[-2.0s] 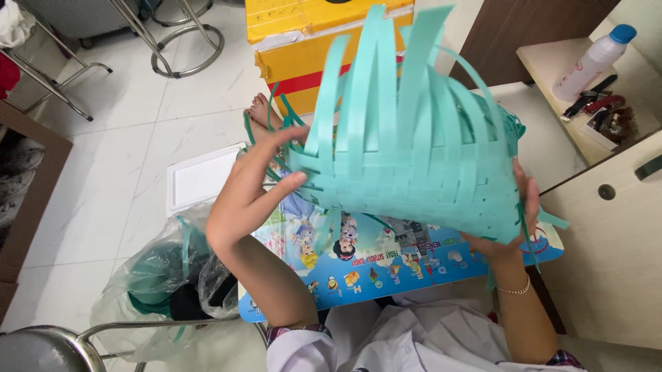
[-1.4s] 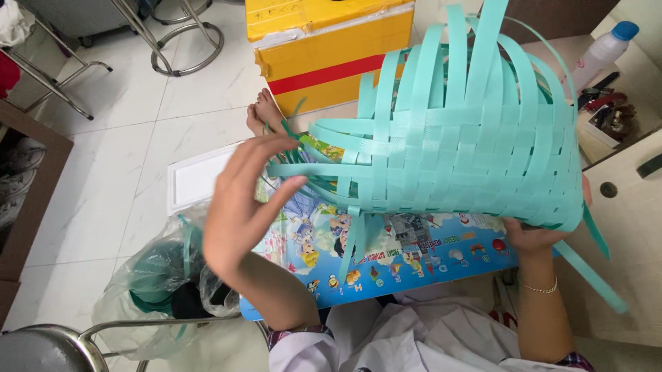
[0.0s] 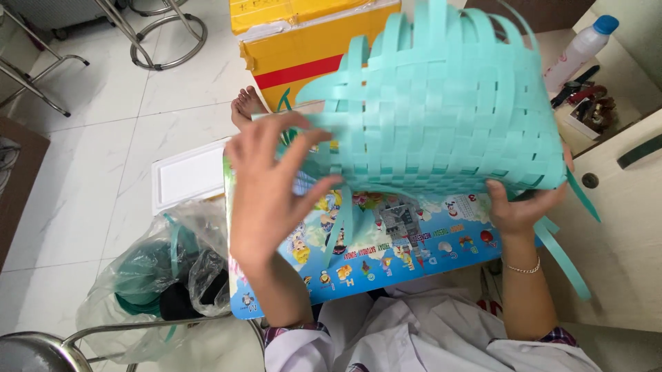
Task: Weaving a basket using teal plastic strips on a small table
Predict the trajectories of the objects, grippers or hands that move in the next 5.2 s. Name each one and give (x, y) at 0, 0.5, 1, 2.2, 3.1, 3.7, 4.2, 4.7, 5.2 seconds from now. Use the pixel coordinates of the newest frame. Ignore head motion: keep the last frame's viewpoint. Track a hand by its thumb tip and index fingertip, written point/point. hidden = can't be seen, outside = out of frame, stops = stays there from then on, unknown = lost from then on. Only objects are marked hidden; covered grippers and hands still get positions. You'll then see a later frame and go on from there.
partly woven teal plastic strip basket: (440, 116) (461, 114) (454, 118) (438, 139) (438, 139) (433, 141) (431, 140) (432, 142) (436, 146)
left hand: (347, 177)/(329, 137) (396, 177)/(391, 104) (404, 175)/(398, 98) (399, 203)/(404, 140) (398, 203)/(408, 157) (401, 201)/(391, 140) (396, 199)/(382, 140) (395, 200)/(371, 153) (396, 202)/(377, 161)
right hand: (492, 183)/(560, 147) (499, 189)/(566, 166) (475, 195)/(575, 141) (443, 196)/(516, 141) (440, 197)/(508, 151) (435, 201)/(496, 154) (434, 200)/(492, 152) (433, 204)/(490, 157) (433, 208)/(492, 167)

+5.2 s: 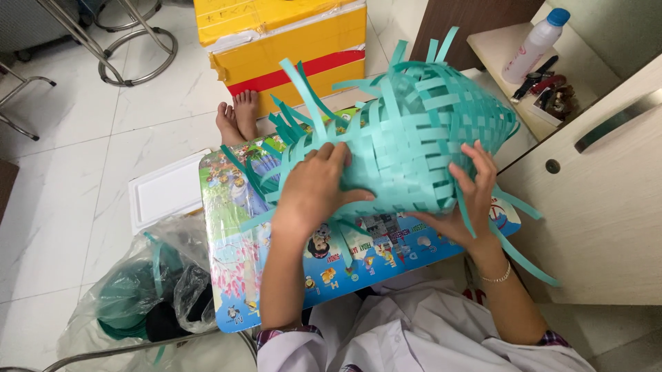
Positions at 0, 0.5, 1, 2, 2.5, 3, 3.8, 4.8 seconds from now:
partly woven teal plastic strip basket: (398, 147) (395, 152) (429, 200) (370, 154) (368, 146) (362, 144) (353, 148) (334, 182)
left hand: (366, 204)/(344, 165) (307, 194)/(286, 141) (376, 356)/(386, 328) (338, 265)/(329, 245) (355, 248)/(327, 214) (351, 247)/(324, 220) (324, 232)/(290, 212) (254, 232)/(243, 212)
right hand: (402, 207)/(451, 163) (563, 185)/(552, 169) (549, 166)/(522, 151) (468, 145)/(464, 132) (440, 188)/(455, 161) (415, 204)/(432, 171) (461, 105)/(460, 101) (424, 180)/(418, 155)

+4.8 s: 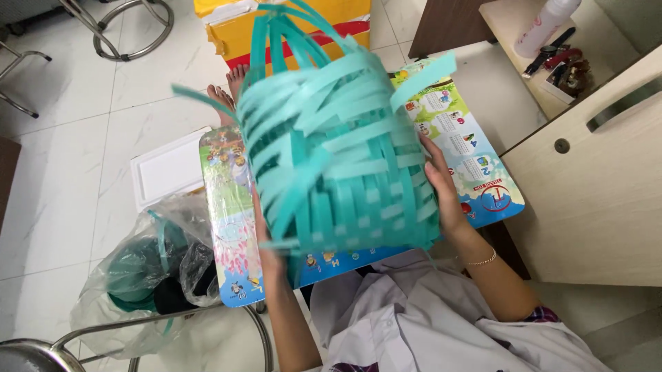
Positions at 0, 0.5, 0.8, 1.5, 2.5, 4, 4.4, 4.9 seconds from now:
partly woven teal plastic strip basket: (336, 160) (324, 156) (332, 158) (309, 167) (301, 188) (314, 150) (310, 143) (315, 132)
left hand: (255, 210)/(244, 191) (274, 217)/(248, 198) (302, 193)/(291, 177) (228, 199)/(224, 196) (252, 251)/(209, 237) (231, 213)/(181, 224) (337, 240)/(340, 236) (379, 176)/(394, 149)
right hand: (429, 158)/(423, 132) (425, 169)/(424, 146) (427, 183)/(426, 159) (419, 249)/(415, 197) (339, 279)/(377, 214) (433, 239)/(417, 221) (393, 258)/(375, 242) (415, 180)/(411, 171)

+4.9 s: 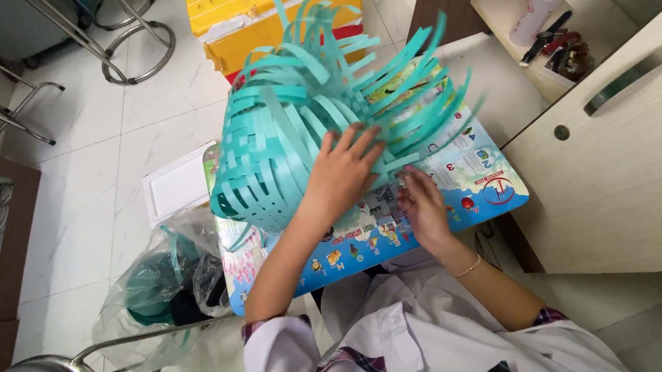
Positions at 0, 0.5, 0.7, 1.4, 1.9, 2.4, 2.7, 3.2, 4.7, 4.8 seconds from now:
partly woven teal plastic strip basket: (305, 139) (303, 138) (283, 138) (289, 140) (280, 119) (306, 121) (303, 131) (293, 148) (300, 133) (298, 136)
left hand: (371, 177)/(382, 149) (385, 175)/(395, 158) (350, 158)/(361, 145) (318, 170)/(307, 159) (301, 135)/(287, 126) (372, 146)/(369, 131) (351, 160)/(354, 149) (324, 162)/(308, 163) (343, 159)/(318, 137) (335, 148)/(308, 130)
right hand: (409, 178)/(406, 170) (400, 166)/(398, 157) (382, 149)/(385, 153) (372, 131)/(370, 116) (335, 110)/(335, 110) (360, 130)/(365, 131) (353, 140)/(353, 142) (354, 135)/(339, 145) (365, 123)/(371, 112) (370, 115)/(373, 102)

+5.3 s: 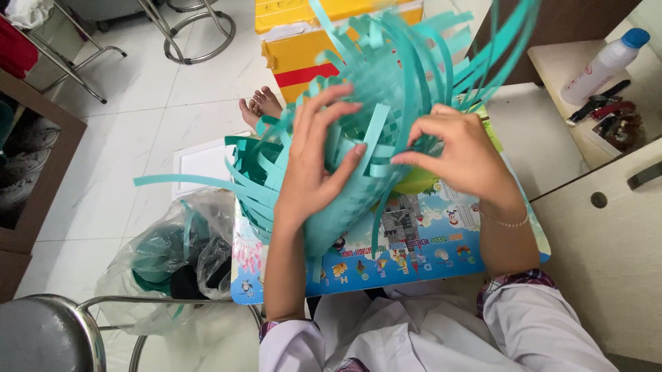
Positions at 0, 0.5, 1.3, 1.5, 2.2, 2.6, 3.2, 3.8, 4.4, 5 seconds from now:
partly woven teal plastic strip basket: (341, 150) (359, 143) (349, 133) (342, 129) (338, 130) (344, 118) (353, 117) (360, 118) (388, 141) (418, 134)
left hand: (364, 139)/(360, 105) (296, 141)/(286, 119) (270, 96)/(270, 96) (280, 99)/(281, 95) (281, 100)/(282, 80) (253, 124)/(246, 111) (276, 135)/(272, 123) (283, 137)/(278, 115) (308, 140)/(322, 127) (310, 139)/(338, 141)
right hand: (398, 158)/(411, 149) (441, 93)/(460, 94) (450, 92)/(468, 74) (386, 141)/(391, 110) (359, 162)/(369, 127) (383, 141)/(390, 98) (387, 144)/(388, 97) (389, 130)/(399, 89) (526, 125)/(518, 112) (505, 175)/(506, 156)

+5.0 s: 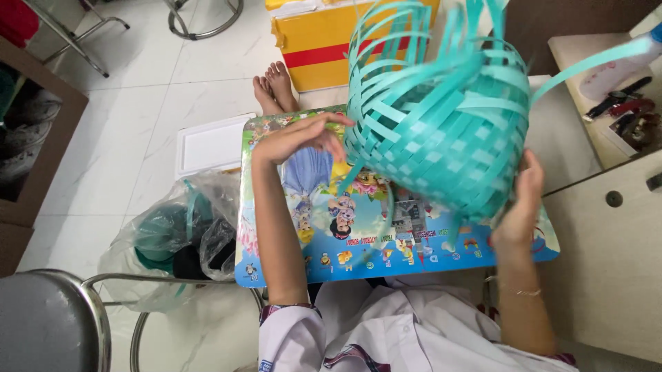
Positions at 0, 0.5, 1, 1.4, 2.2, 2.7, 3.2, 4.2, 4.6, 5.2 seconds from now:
partly woven teal plastic strip basket: (440, 124) (438, 115) (454, 126) (413, 102) (382, 101) (400, 104) (393, 105) (388, 103) (386, 108) (389, 110)
left hand: (327, 124)/(354, 127) (348, 91)/(346, 79) (401, 163)/(465, 154) (393, 141)/(404, 96) (356, 160)/(361, 137) (343, 149)/(340, 74) (349, 114)/(341, 57) (400, 158)/(397, 150) (417, 168)/(429, 101) (409, 163)/(400, 138)
right hand: (528, 171)/(528, 150) (521, 157)/(543, 141) (560, 93)/(538, 86) (553, 57)/(521, 68) (422, 135)/(422, 123) (466, 163)/(474, 143) (431, 158)/(427, 128) (460, 137)/(465, 92) (473, 140)/(480, 92) (455, 143)/(444, 104)

